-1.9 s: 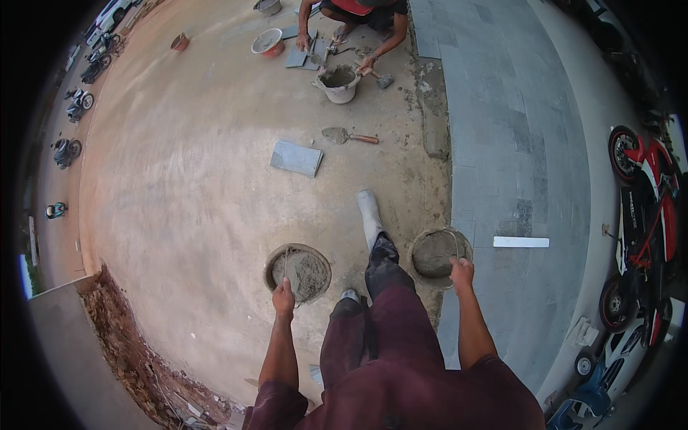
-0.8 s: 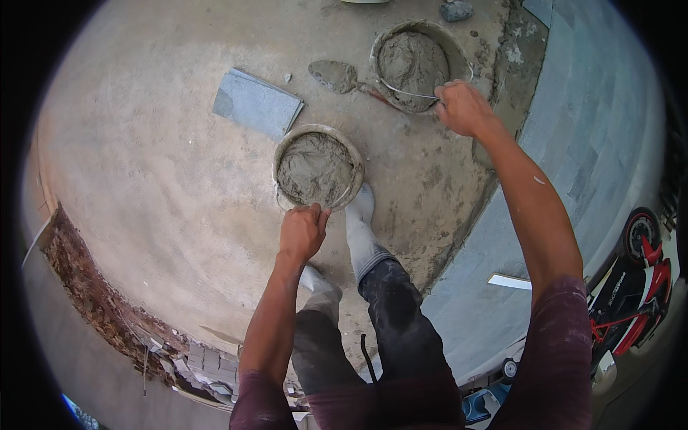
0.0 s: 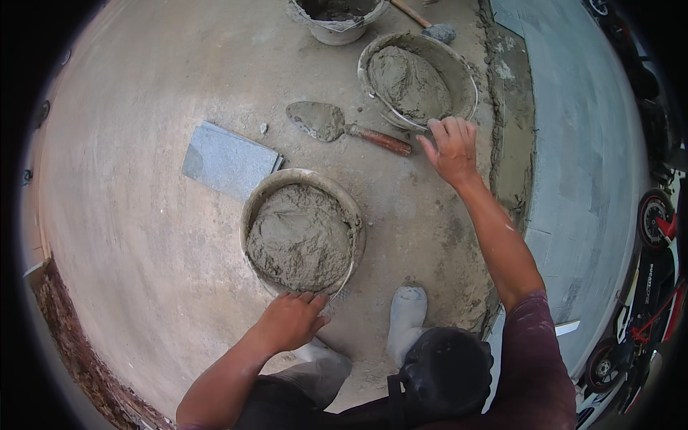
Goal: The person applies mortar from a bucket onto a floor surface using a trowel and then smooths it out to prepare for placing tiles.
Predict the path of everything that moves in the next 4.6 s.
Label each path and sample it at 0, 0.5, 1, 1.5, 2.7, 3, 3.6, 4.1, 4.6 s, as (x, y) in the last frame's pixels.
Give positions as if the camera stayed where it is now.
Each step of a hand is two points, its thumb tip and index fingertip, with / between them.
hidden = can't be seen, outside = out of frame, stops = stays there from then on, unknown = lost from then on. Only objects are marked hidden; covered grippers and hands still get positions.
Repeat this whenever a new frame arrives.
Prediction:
round bucket of mortar: (303, 233) (303, 233) (293, 223) (287, 227) (334, 218) (341, 217) (339, 221) (328, 223) (324, 214)
trowel with wooden handle: (348, 128) (348, 128) (348, 128) (377, 166) (365, 259) (367, 270) (369, 278) (386, 266) (396, 266)
left hand: (325, 322)/(322, 299) (287, 267)/(270, 245) (244, 235)/(249, 233) (231, 227)/(245, 232) (279, 185)/(284, 213) (285, 184)/(294, 208) (290, 187)/(299, 207) (263, 191)/(273, 210) (265, 175)/(278, 192)
right hand: (427, 138)/(434, 128) (377, 122)/(381, 123) (381, 152)/(377, 133) (393, 190)/(397, 182) (383, 284)/(384, 269) (381, 297)/(383, 286) (379, 309)/(386, 299) (395, 297)/(405, 288) (404, 296)/(414, 286)

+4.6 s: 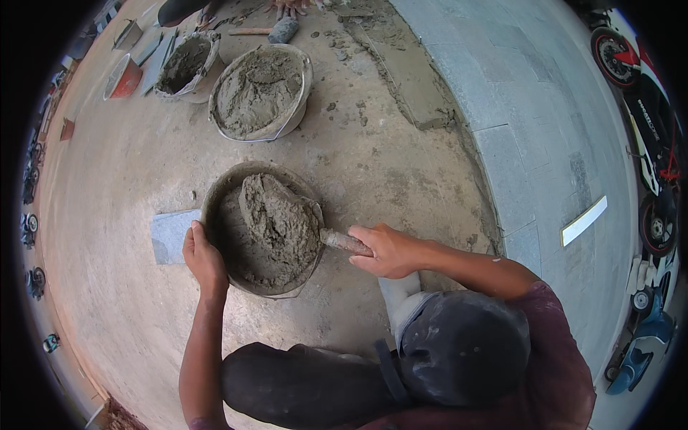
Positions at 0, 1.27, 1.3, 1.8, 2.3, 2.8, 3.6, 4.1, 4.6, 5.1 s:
trowel with wooden handle: (324, 235) (480, 153) (478, 155) (473, 163) (469, 156) (471, 146) (324, 257) (348, 218) (462, 106) (456, 117)
left hand: (193, 220)/(211, 228) (184, 231)/(202, 233) (184, 231)/(201, 233) (186, 230)/(203, 232) (195, 218)/(211, 227) (208, 209)/(222, 227) (202, 213)/(219, 233) (195, 221)/(213, 225) (196, 212)/(213, 218) (202, 209)/(219, 217)
right hand: (355, 260)/(363, 247) (477, 183)/(486, 171) (475, 185)/(485, 173) (474, 187)/(484, 171) (470, 187)/(478, 168) (477, 169)/(484, 153) (349, 270)/(358, 266) (376, 231)/(371, 242) (465, 127)/(472, 112) (458, 128)/(458, 140)

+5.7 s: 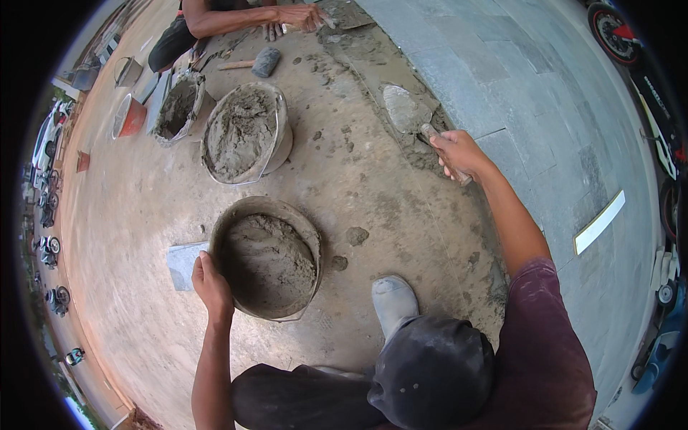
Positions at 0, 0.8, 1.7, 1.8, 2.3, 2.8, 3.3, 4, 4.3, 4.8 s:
trowel with wooden handle: (425, 129) (428, 133) (419, 132) (418, 124) (453, 157) (396, 108) (452, 155) (456, 176) (452, 181) (452, 170)
right hand: (432, 139)/(437, 152) (433, 141)/(431, 154) (429, 143)/(435, 158) (424, 133)/(431, 148) (464, 167)/(458, 181) (399, 114)/(402, 127) (462, 166)/(461, 181) (466, 190)/(466, 204) (462, 194)/(467, 207) (461, 181)/(462, 195)

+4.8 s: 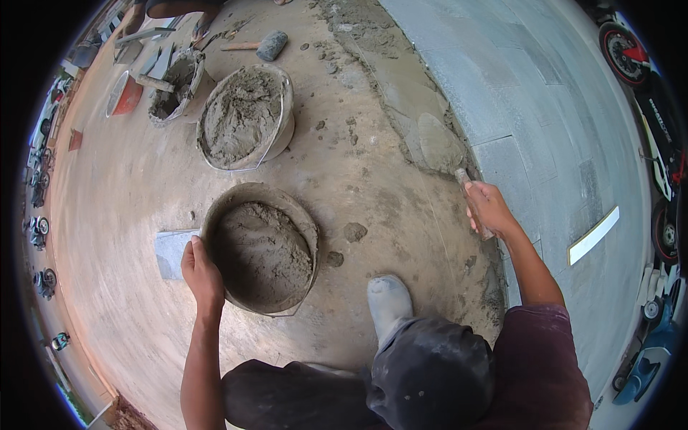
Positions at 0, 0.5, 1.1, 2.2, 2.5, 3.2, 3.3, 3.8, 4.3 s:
trowel with wooden handle: (459, 172) (451, 159) (314, 246) (433, 155) (463, 101) (467, 125) (465, 126) (476, 122) (468, 127)
right hand: (467, 184)/(466, 198) (461, 170)/(462, 187) (338, 266)/(347, 258) (445, 179)/(440, 187) (468, 125)/(478, 109) (475, 152)/(481, 131) (475, 153)/(480, 131) (482, 152)/(488, 133) (477, 151)/(482, 133)

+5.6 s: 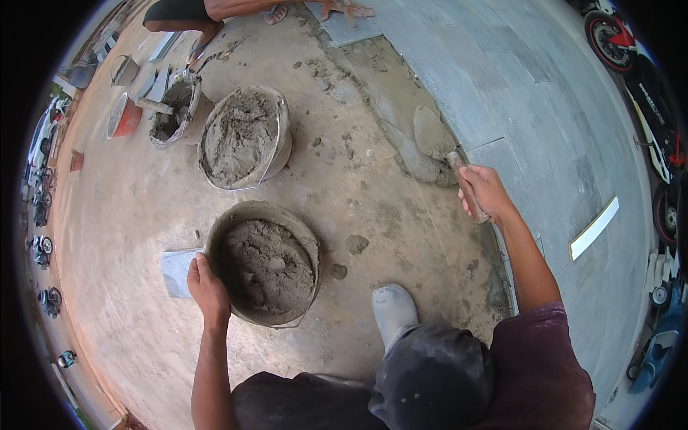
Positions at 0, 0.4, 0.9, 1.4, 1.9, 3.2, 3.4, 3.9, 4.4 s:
trowel with wooden handle: (451, 156) (469, 194) (458, 182) (464, 182) (442, 171) (409, 205) (354, 256) (321, 295) (449, 194)
left hand: (197, 253)/(214, 261) (195, 258)/(212, 264) (196, 261)/(213, 265) (198, 258)/(215, 262) (196, 258)/(212, 261) (203, 254)/(218, 260) (215, 239)/(229, 258) (209, 251)/(224, 268) (200, 256)/(214, 266)
right hand: (459, 164)/(456, 175) (478, 207)/(473, 216) (464, 199)/(467, 206) (468, 197)/(472, 203) (448, 186)/(451, 197) (424, 235)/(426, 222) (378, 271)/(375, 245) (348, 305)/(346, 293) (458, 225)/(461, 200)

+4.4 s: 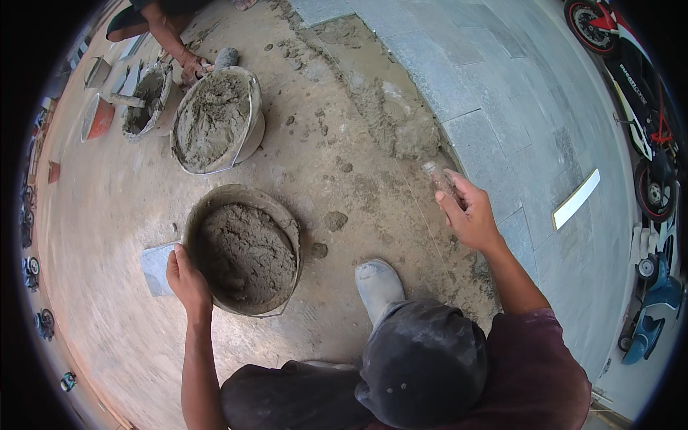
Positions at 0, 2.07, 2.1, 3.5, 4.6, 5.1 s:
trowel with wooden handle: (428, 166) (420, 148) (419, 143) (433, 157) (429, 144) (448, 182)
right hand: (439, 196)/(441, 171) (429, 164)/(423, 173) (426, 157)/(421, 166) (443, 178)/(436, 187) (437, 158)/(429, 167) (457, 196)/(451, 198)

